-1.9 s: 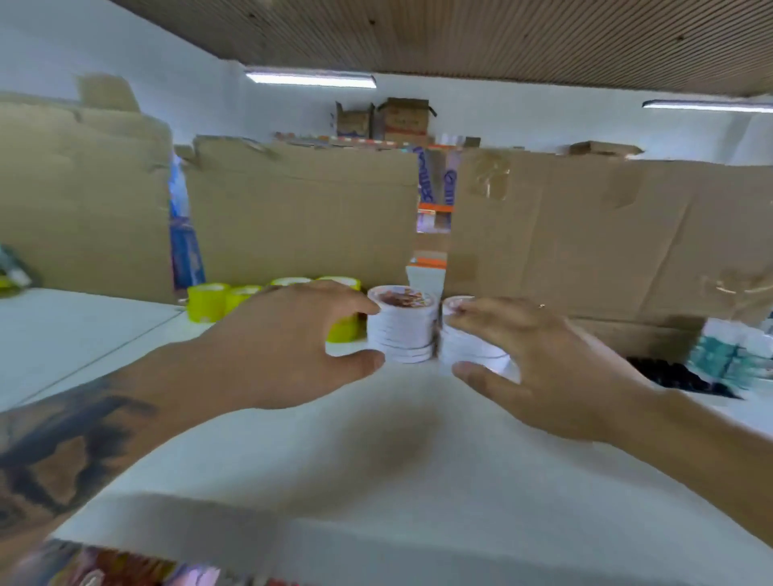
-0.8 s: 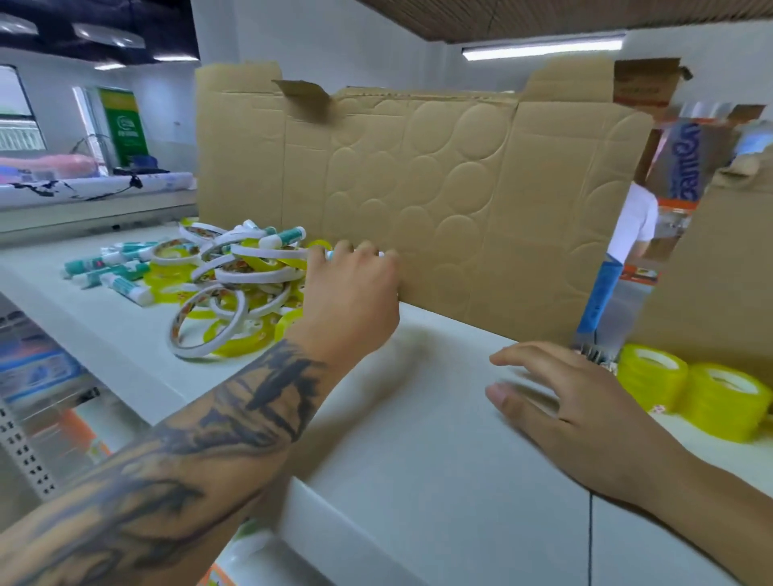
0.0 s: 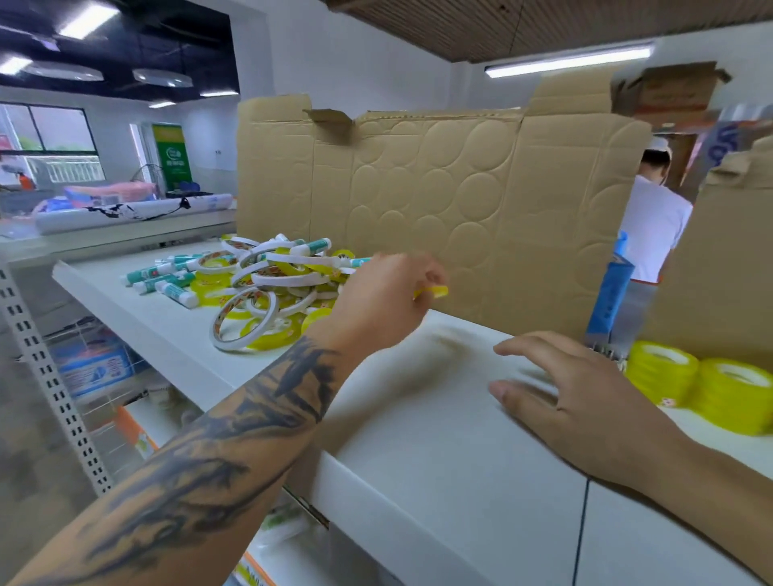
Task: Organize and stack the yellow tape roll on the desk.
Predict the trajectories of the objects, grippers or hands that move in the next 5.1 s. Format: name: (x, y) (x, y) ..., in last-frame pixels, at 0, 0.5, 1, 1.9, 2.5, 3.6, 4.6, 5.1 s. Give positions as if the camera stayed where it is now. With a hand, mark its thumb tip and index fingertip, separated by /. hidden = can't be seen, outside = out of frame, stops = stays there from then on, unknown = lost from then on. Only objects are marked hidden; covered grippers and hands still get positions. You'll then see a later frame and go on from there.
small yellow tape roll: (431, 291) (507, 332) (559, 327) outside hidden hidden hidden hidden
small yellow tape roll: (316, 320) (316, 320) (316, 320) (316, 320) (316, 320) (381, 336) (751, 345) (748, 365)
left hand: (419, 292)/(436, 282) (483, 315)/(487, 312) (545, 328)/(533, 313) outside/(771, 454) (611, 393)/(588, 362) (386, 350)/(386, 310) (626, 424)/(622, 380) (616, 436)/(607, 388)
right hand: (497, 388)/(490, 351) (505, 363)/(519, 332) (553, 346)/(562, 328) outside (723, 394)/(709, 352) (433, 373)/(431, 338) (766, 354)/(766, 358) (766, 377)/outside

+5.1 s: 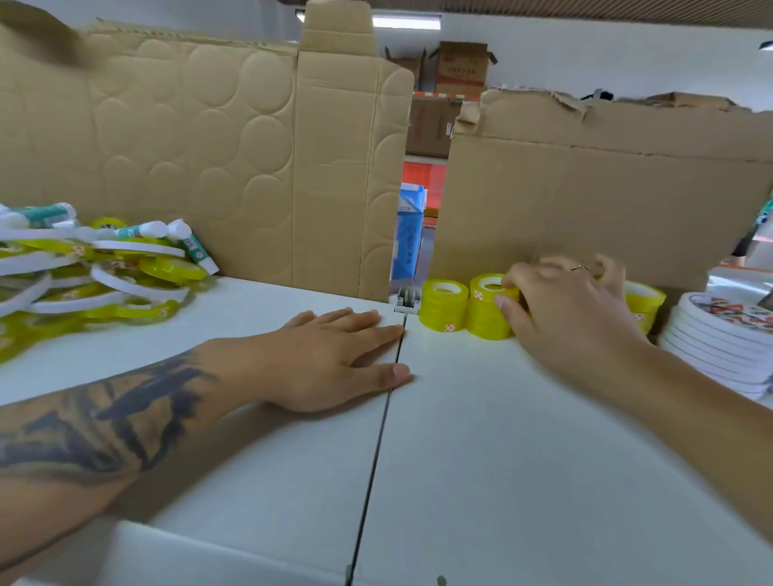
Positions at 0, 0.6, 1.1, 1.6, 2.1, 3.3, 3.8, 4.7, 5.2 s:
thin white tape roll: (9, 234) (9, 234) (9, 234) (9, 234) outside (358, 243) (564, 279) outside outside
left hand: (405, 369)/(405, 327) (393, 361)/(385, 332) (216, 292)/(204, 279) outside outside (306, 222)/(313, 235) (522, 250)/(525, 286) outside outside
right hand: (504, 293)/(513, 295) (486, 295)/(483, 279) (289, 358)/(296, 329) (153, 363)/(162, 326) (169, 374)/(179, 336) (334, 307)/(357, 245) (594, 338)/(633, 302) outside outside

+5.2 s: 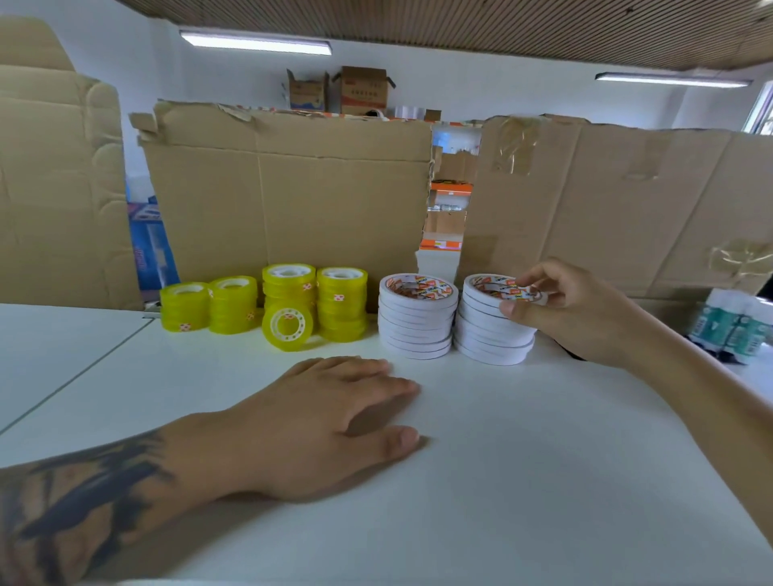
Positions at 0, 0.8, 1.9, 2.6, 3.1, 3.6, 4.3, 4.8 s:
small yellow tape roll: (287, 325) (291, 327) (174, 247) (190, 284) stops
left hand: (416, 434)/(424, 372) (277, 322)/(259, 305) (81, 300)/(110, 285) (66, 379)/(123, 339) (29, 346)/(52, 323) outside outside outside
right hand: (497, 306)/(511, 290) (289, 342)/(303, 315) (143, 263)/(167, 247) (157, 285)/(191, 282) (120, 319)/(152, 289) outside outside outside

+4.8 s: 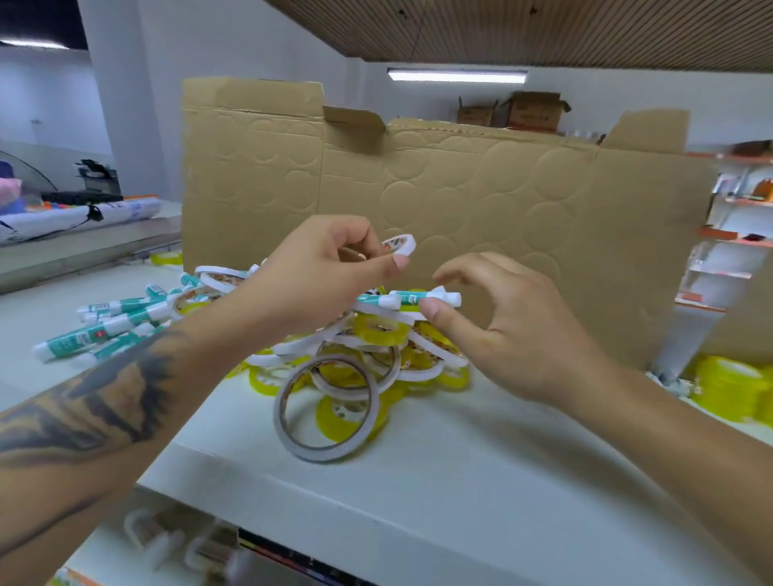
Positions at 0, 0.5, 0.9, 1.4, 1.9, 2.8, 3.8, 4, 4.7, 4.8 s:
thin white tape roll: (386, 249) (686, 327) outside outside outside stops
thin white tape roll: hidden hidden hidden hidden hidden hidden (356, 298) (379, 285) (639, 292) (726, 296)
left hand: (412, 258)/(381, 273) (753, 370)/(677, 357) outside outside outside outside/(770, 395) (396, 307)/(357, 311) (409, 294)/(369, 293) (666, 313)/(597, 305) (736, 325)/(663, 312)
right hand: (428, 298)/(430, 287) (734, 368)/(719, 317) outside outside outside outside (443, 328)/(437, 306) (448, 332)/(438, 307) (678, 312)/(637, 276) outside/(726, 300)

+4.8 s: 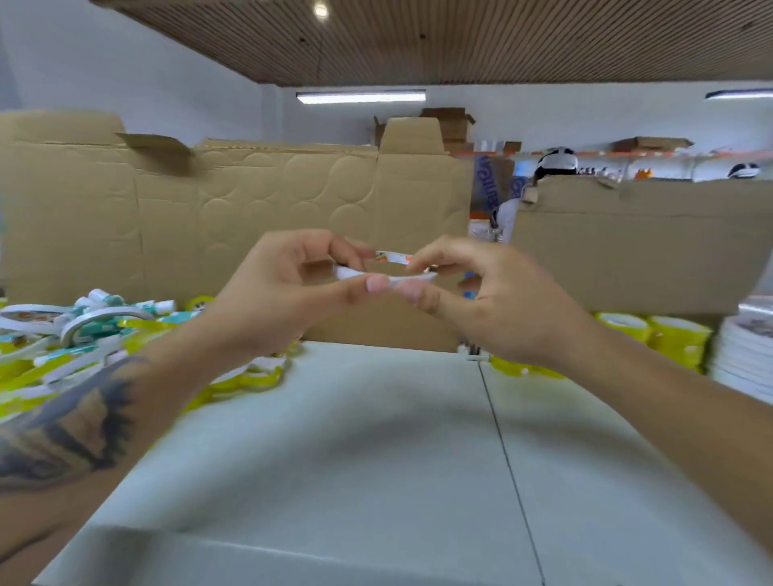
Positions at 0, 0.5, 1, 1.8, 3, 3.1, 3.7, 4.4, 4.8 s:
thin white tape roll: (386, 267) (753, 305) outside outside stops
small yellow tape roll: hidden hidden hidden hidden (165, 335) (168, 339) (262, 347) (440, 294) (565, 310)
left hand: (385, 290)/(362, 288) (685, 366)/(642, 319) outside/(754, 435) outside/(736, 435) (180, 343)/(157, 328) (176, 348)/(161, 340) (238, 363)/(263, 340) (443, 325)/(438, 242) (530, 399)/(518, 340)
right hand: (403, 280)/(407, 271) (741, 320)/(741, 316) outside outside (289, 396)/(280, 365) (288, 397)/(279, 366) (273, 367)/(285, 340) (447, 308)/(461, 292) (564, 319)/(578, 313)

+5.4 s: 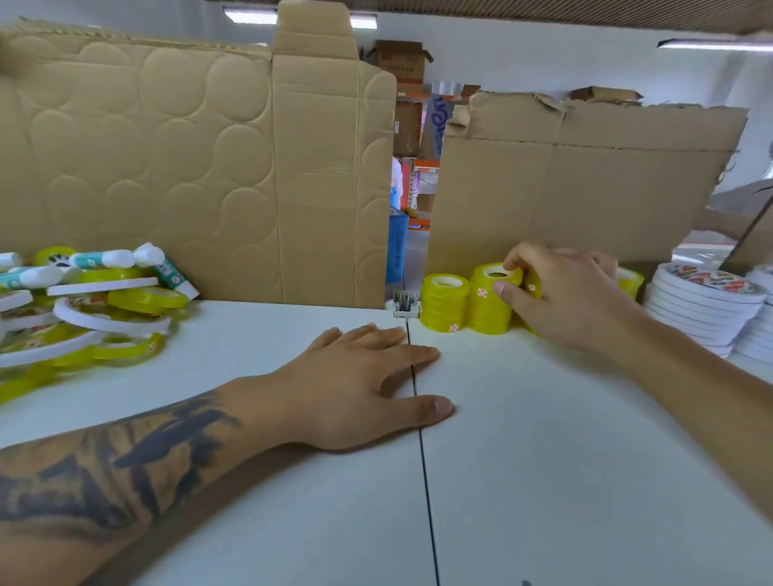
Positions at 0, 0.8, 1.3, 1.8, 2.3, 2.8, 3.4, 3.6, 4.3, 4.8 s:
thin white tape roll: outside outside outside outside (260, 227) (619, 283) (734, 262) (726, 270) (716, 273) hidden
left hand: (449, 401)/(441, 345) (280, 308)/(272, 272) outside (16, 231)/(2, 242) (289, 266)/(280, 262) (603, 332)/(592, 297) (642, 438)/(606, 362) (633, 439)/(595, 368) (597, 400)/(553, 354) (209, 282)/(205, 255)
right hand: (498, 279)/(512, 272) (387, 306)/(383, 280) (90, 375)/(97, 340) (85, 331)/(104, 306) (306, 243)/(316, 170) (628, 325)/(627, 288) (732, 277)/(745, 275) (723, 280)/(740, 282) (680, 290)/(670, 253) (308, 298)/(294, 260)

